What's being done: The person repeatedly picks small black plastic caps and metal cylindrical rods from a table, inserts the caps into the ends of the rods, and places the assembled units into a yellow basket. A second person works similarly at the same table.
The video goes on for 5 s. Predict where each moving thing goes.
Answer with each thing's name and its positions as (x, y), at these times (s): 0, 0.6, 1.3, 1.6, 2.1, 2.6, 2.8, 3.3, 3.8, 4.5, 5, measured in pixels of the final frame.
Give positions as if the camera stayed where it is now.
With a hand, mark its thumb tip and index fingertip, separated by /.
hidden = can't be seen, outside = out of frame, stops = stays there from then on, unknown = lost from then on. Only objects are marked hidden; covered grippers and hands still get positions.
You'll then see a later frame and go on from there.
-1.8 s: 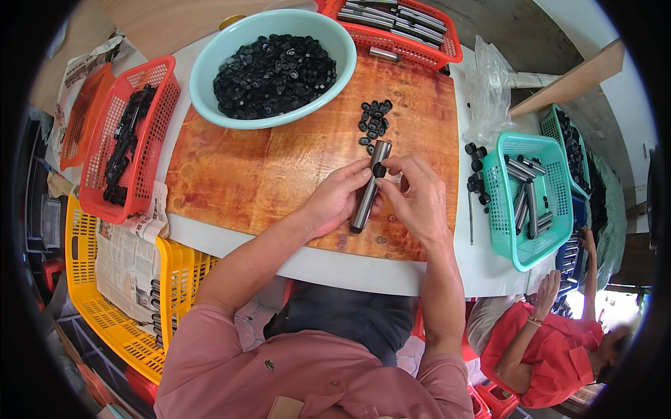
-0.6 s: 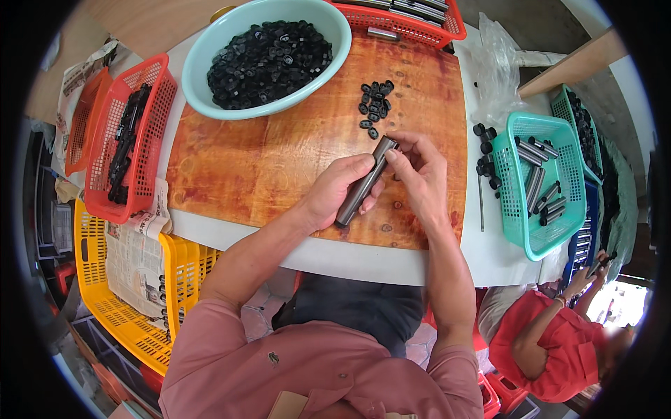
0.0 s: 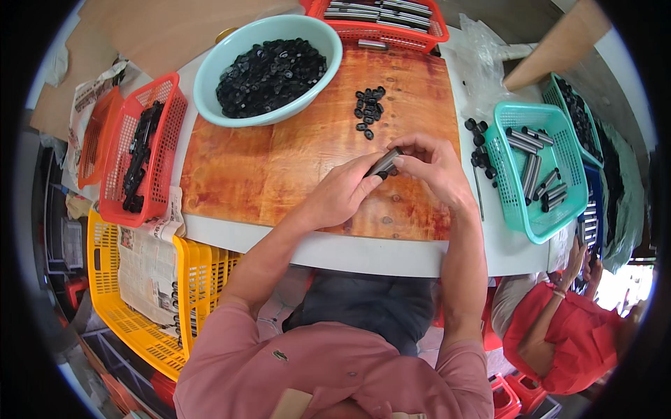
metal tube with black end: (376, 170) (377, 169) (379, 173) (381, 178) (382, 173) (372, 174) (377, 174) (385, 179) (379, 176) (358, 152) (356, 150)
left hand: (382, 180)/(386, 157) (376, 180)/(382, 160) (381, 185)/(376, 171) (384, 188)/(381, 174) (387, 184)/(383, 169) (382, 183)/(379, 167) (384, 182)/(381, 169) (386, 187)/(383, 175) (386, 184)/(380, 172) (367, 136)/(370, 141) (356, 128)/(371, 134)
right hand: (395, 159)/(390, 149) (394, 170)/(391, 156) (385, 130)/(390, 139) (387, 129)/(395, 139) (390, 124)/(398, 133) (380, 125)/(392, 134) (383, 126)/(394, 136) (386, 126)/(398, 138) (385, 126)/(393, 138) (403, 120)/(400, 133) (396, 127)/(399, 134)

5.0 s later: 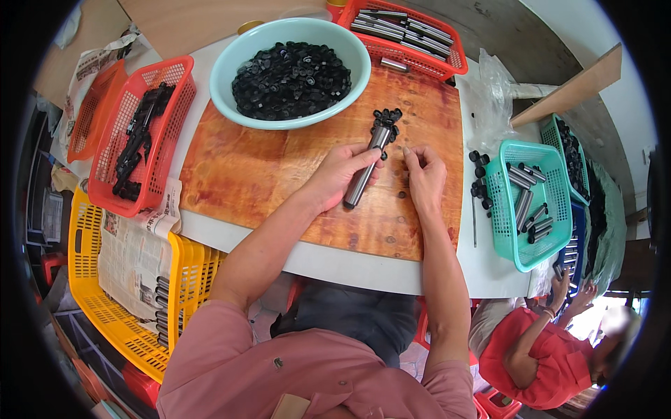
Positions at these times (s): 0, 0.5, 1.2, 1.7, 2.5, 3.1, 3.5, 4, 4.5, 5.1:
small black plastic cap: hidden hidden (388, 159) (404, 161) (392, 161) stops
small black plastic cap: hidden hidden hidden hidden (400, 129) (401, 140) (402, 149) (405, 156) (408, 153) (388, 159)
left hand: (371, 146)/(383, 154) (356, 141)/(379, 157) (385, 169)/(388, 154) (372, 158)/(371, 135) (372, 151)/(381, 145) (374, 156)/(384, 151) stops
right hand: (406, 150)/(407, 156) (400, 158)/(402, 163) (398, 159)/(395, 158) (396, 166)/(405, 157) (406, 133)/(404, 127) (411, 153)/(412, 141) (400, 152)/(405, 140) (405, 160)/(410, 154) (406, 163)/(412, 153) (389, 168)/(394, 155)

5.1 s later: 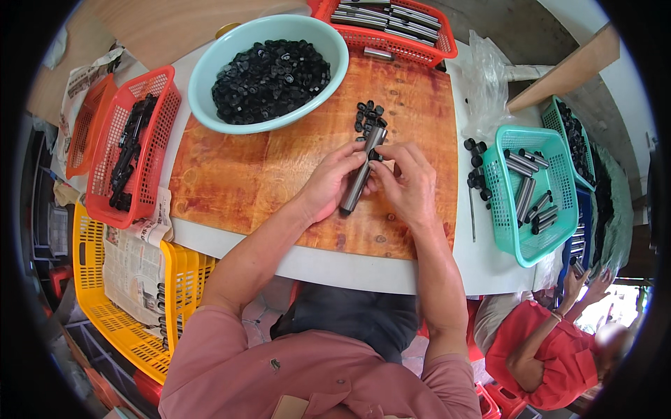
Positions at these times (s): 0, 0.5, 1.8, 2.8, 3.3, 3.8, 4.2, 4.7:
metal tube with black end: (363, 171) (356, 178) (379, 191) (370, 201) (396, 193) (127, 257) (178, 273) hidden
left hand: (362, 152)/(376, 147) (361, 153)/(377, 168) (377, 200)/(385, 182) (381, 210)/(377, 198) (391, 209)/(389, 188) (128, 244)/(106, 224) (178, 278)/(179, 266) (189, 287)/(189, 276)
right hand: (376, 163)/(380, 149) (383, 153)/(388, 144) (395, 194)/(394, 182) (393, 156)/(397, 158) (420, 141)/(416, 149) (418, 140)/(420, 145) (415, 145)/(417, 146) (407, 153)/(409, 152)

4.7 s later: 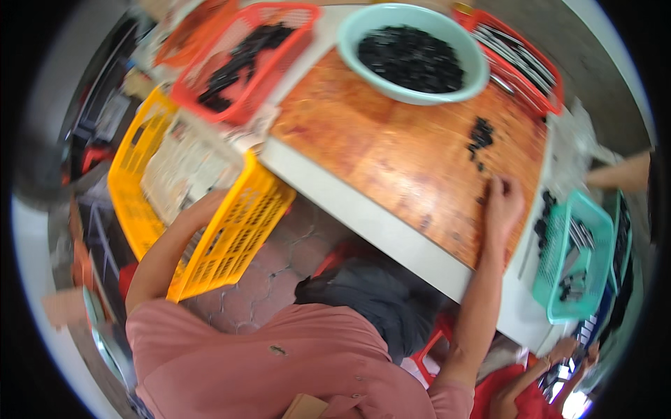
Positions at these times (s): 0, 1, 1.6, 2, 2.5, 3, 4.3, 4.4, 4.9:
metal tube with black end: (569, 268) (569, 268) (571, 261) (585, 273) (506, 216) (465, 136) (475, 154) (476, 156) (485, 169)
left hand: (239, 210)/(243, 201) (224, 204)/(224, 201) (253, 115)/(252, 112) (454, 206)/(455, 202) (504, 209)/(512, 207) (463, 129)/(474, 133) (473, 146)/(483, 150) (473, 149)/(485, 152) (481, 168)/(491, 161)
right hand: (498, 178)/(498, 179) (522, 205)/(526, 199) (556, 261)/(561, 258) (590, 274)/(599, 270) (531, 200)/(535, 199) (499, 170)/(501, 163) (495, 176)/(495, 174) (495, 178)/(494, 176) (487, 186)/(491, 180)

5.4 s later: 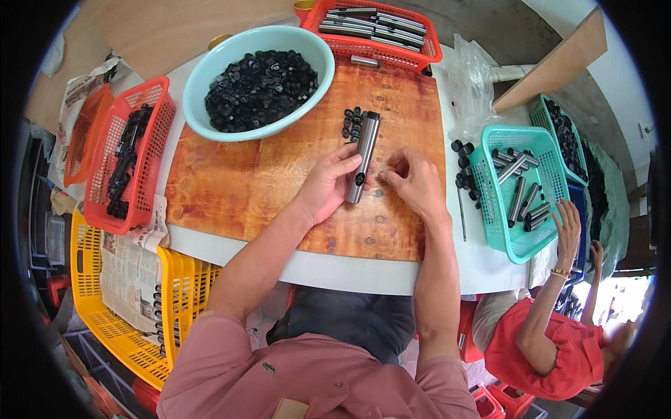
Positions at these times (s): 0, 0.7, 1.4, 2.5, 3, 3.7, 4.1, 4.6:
metal tube with black end: (363, 158) (360, 160) (360, 158) (365, 163) (387, 172) (354, 164) (356, 176) (360, 181)
small black plastic cap: (381, 175) (390, 173) (390, 174) (365, 175) hidden hidden (369, 161) (369, 166)
left hand: (357, 155)/(371, 147) (354, 154)/(369, 150) (354, 152)/(370, 148) (369, 168)/(376, 153) (379, 184)/(384, 170) (342, 138)/(355, 134) (353, 148)/(368, 147) (363, 156)/(375, 151)
right hand: (389, 175)/(394, 166) (395, 182)/(394, 169) (389, 180)/(394, 169) (367, 182)/(369, 167) (401, 147)/(403, 140) (355, 191)/(368, 178) (374, 166)/(377, 159) (372, 171)/(372, 158)

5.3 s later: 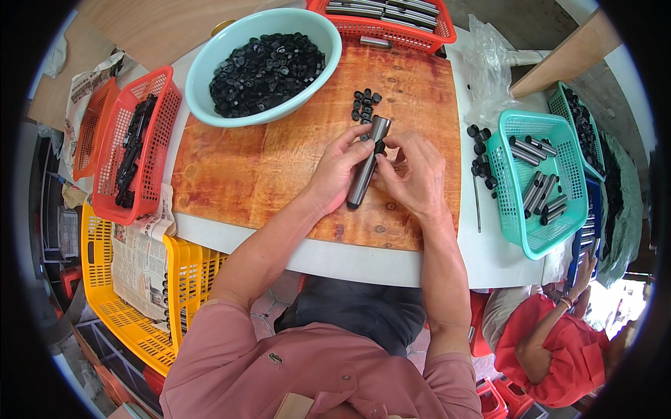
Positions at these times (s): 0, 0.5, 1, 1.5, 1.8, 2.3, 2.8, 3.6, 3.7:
metal tube with black end: (368, 162) (363, 167) (367, 181) (383, 163) (379, 175) (375, 182) stops
left hand: (369, 139)/(377, 126) (367, 140)/(381, 141) (382, 157)/(394, 160) (386, 172)/(392, 146) (374, 187)/(382, 167) (375, 191)/(379, 175) (382, 195)/(380, 180) stops
right hand: (384, 156)/(388, 143) (378, 158)/(381, 138) (388, 142)/(388, 135) (403, 152)/(399, 141) (400, 178)/(394, 161) (397, 187)/(393, 172) (391, 133)/(394, 135) (397, 131)/(404, 133) (397, 130)/(404, 133)

